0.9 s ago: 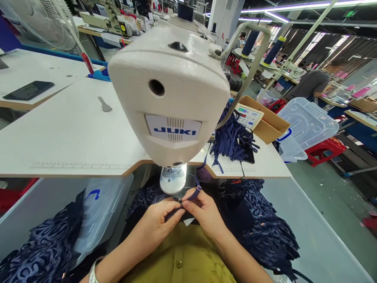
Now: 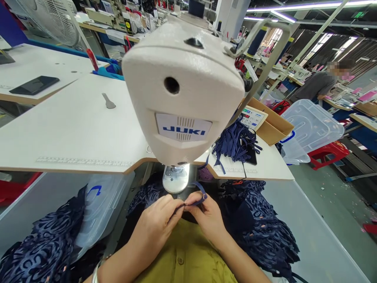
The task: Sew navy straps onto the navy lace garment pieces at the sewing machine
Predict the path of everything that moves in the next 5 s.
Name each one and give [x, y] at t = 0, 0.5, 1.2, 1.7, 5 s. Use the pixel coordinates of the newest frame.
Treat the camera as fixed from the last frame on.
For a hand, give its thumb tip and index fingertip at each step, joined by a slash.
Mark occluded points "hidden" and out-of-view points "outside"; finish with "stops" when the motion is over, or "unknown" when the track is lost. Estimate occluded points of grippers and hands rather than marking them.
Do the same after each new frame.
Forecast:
navy lace bra piece: [162, 200] [163, 202] [166, 189] [171, 186] hidden
navy strap with slider: [200, 197] [205, 204] [190, 170] [185, 172] hidden
left hand: [182, 210]/[184, 207] [181, 216]/[185, 207] [166, 199]/[185, 186] [172, 198]/[186, 187] unknown
right hand: [186, 206]/[186, 205] [190, 209]/[188, 215] [183, 178]/[182, 173] [188, 165]/[186, 165] [253, 199]/[256, 200]

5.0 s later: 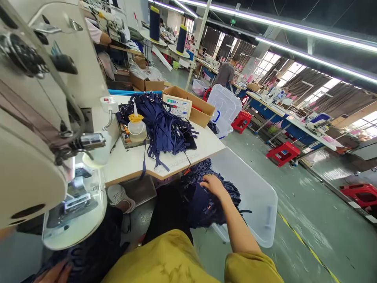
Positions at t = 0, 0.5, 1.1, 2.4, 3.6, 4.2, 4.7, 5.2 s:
navy lace bra piece: [206, 200] [149, 234] outside [50, 252] [38, 255] [70, 238] [81, 252] [82, 264]
right hand: [201, 182]/[203, 182] [139, 232]/[155, 223] outside/[65, 273] [92, 203]/[91, 214] [86, 203]/[78, 218] [120, 209]/[120, 213] [116, 205]/[122, 209] [89, 207]/[94, 206]

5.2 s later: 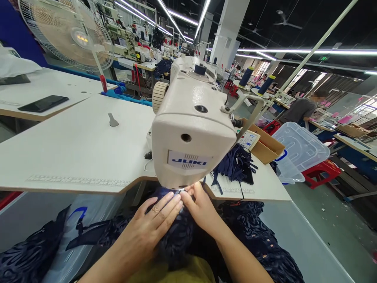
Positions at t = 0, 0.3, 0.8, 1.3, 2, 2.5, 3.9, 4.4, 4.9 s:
navy lace bra piece: [176, 230] [177, 227] [177, 226] [180, 211] [182, 213] hidden [167, 208] stops
navy strap with slider: hidden hidden hidden hidden [220, 162] [222, 182] [191, 187] [186, 190] [185, 189]
left hand: [166, 222]/[184, 206] [162, 219]/[180, 201] [163, 218]/[179, 198] [159, 218]/[174, 196] [162, 218]/[180, 199] unknown
right hand: [184, 192]/[185, 192] [189, 187]/[189, 186] [189, 186]/[188, 186] [204, 174]/[202, 177] [214, 162]/[216, 165] [222, 173]/[215, 178] [185, 188]/[190, 191] [187, 184]/[189, 185] [186, 185]/[187, 187]

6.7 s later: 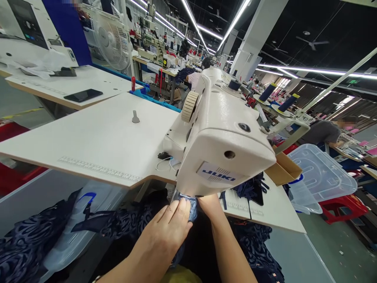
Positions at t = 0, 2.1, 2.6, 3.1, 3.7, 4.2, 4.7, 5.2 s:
navy lace bra piece: [177, 219] hidden hidden [168, 239] [170, 238] [171, 238] [180, 255] [192, 253]
navy strap with slider: hidden hidden [211, 200] [215, 210] [188, 232] [190, 232] [191, 238] [202, 224]
right hand: [192, 186]/[187, 181] [193, 180]/[188, 179] [260, 187]/[261, 191] [213, 217]/[208, 211] [194, 230]/[188, 231] [194, 234]/[186, 234] [196, 233]/[192, 235] [208, 224]/[206, 214]

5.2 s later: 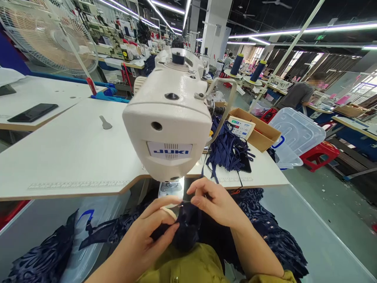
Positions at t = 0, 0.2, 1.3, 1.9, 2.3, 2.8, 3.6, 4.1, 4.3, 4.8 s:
navy lace bra piece: [180, 228] [179, 228] [176, 221] [175, 226] [176, 227] [175, 227] [168, 231] [166, 231] [166, 231] [164, 210]
navy strap with slider: [185, 203] [183, 210] [190, 198] [197, 201] [191, 195] [193, 198] [196, 207] [198, 214] [194, 204] [184, 186]
left hand: [172, 223]/[171, 230] [172, 220]/[171, 228] [181, 214]/[181, 217] [183, 218]/[183, 220] [182, 218]/[179, 218] [179, 218]/[173, 221] [170, 222]/[171, 228] [168, 224]/[164, 237] [174, 221]/[167, 229] [162, 212]/[153, 198]
right hand: [190, 201]/[188, 193] [183, 217]/[180, 208] [196, 214]/[184, 216] [186, 209]/[184, 209] [184, 207]/[182, 210] [182, 211]/[181, 209] [181, 217]/[181, 216] [184, 220]/[181, 225] [180, 216]/[178, 216] [178, 197]/[177, 188]

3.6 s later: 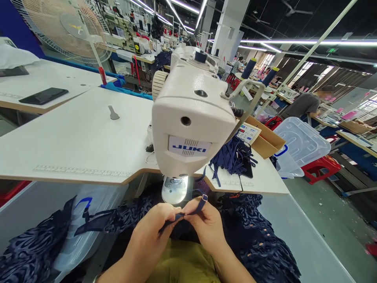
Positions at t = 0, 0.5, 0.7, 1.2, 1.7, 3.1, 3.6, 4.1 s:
navy lace bra piece: [171, 226] [168, 226] [168, 226] [167, 206] [171, 198] [172, 190] [180, 197] [198, 211]
navy strap with slider: [200, 205] [201, 212] [198, 202] [188, 183] [184, 182] hidden hidden hidden
left hand: [173, 218]/[174, 224] [171, 220]/[166, 232] [176, 218]/[169, 225] [165, 207]/[157, 192] [171, 209]/[183, 198] [175, 201]/[182, 188] [169, 204]/[181, 199] [171, 226]/[182, 227]
right hand: [185, 214]/[184, 213] [186, 217]/[185, 222] [182, 212]/[181, 212] [182, 194]/[181, 184] [186, 179]/[187, 181] [186, 169]/[183, 170] [190, 184]/[193, 177] [217, 197]/[213, 197]

